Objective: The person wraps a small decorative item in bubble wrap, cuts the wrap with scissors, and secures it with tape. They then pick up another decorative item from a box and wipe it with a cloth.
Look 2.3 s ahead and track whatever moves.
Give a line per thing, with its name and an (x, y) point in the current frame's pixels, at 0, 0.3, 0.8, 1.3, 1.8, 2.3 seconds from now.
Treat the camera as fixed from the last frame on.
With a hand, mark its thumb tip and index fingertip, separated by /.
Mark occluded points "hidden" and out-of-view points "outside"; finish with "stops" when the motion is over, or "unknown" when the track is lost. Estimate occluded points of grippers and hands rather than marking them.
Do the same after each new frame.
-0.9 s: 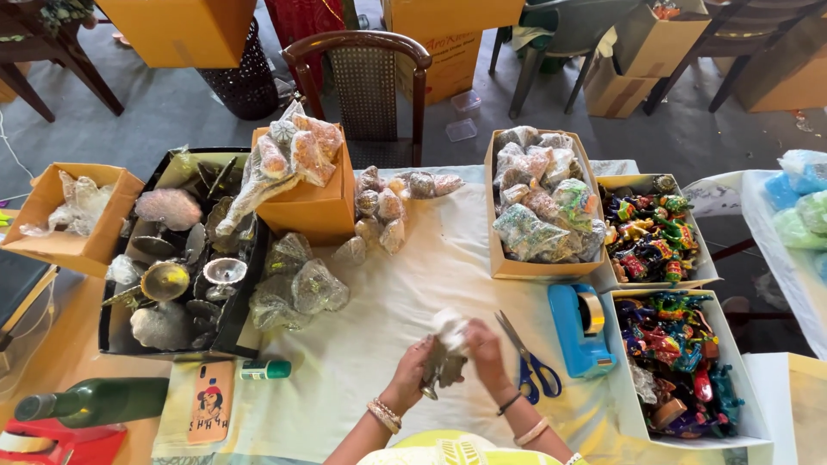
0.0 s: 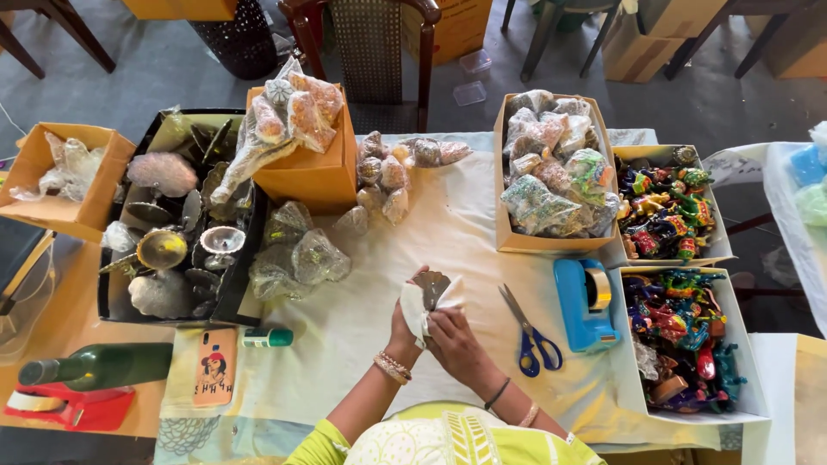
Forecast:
small silver metal ornament: (433, 289) (425, 296) (444, 304) (445, 313) (455, 261) (455, 258)
white wiping cloth: (416, 311) (443, 314) (445, 346) (470, 328) (496, 299) (497, 299)
left hand: (407, 282)/(426, 267) (401, 284)/(419, 275) (418, 288)/(431, 292) (425, 292)/(432, 301) (443, 258)/(446, 255) (451, 258)/(449, 244)
right hand: (426, 341)/(425, 325) (456, 334)/(454, 325) (441, 334)/(435, 327) (460, 340)/(460, 326) (491, 323)/(505, 302) (491, 322)/(504, 304)

